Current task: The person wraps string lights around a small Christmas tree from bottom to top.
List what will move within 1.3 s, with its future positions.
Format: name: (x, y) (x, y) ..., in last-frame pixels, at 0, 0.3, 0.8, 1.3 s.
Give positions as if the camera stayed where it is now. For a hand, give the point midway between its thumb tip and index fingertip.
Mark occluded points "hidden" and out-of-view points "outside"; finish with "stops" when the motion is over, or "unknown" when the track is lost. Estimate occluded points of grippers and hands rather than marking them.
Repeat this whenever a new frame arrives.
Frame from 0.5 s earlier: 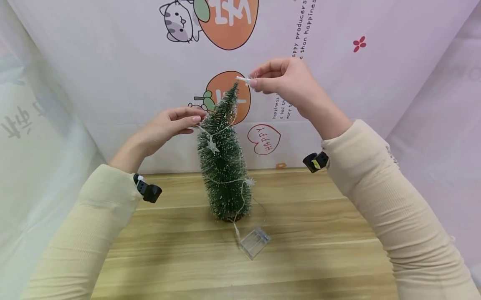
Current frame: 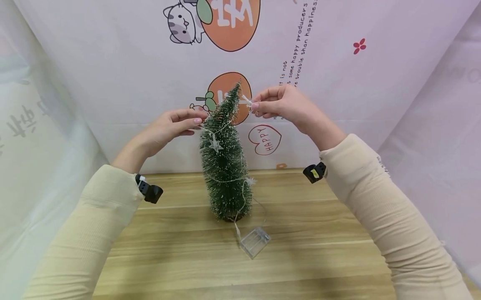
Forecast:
right hand: (257, 107) (254, 115) (257, 113) (251, 120)

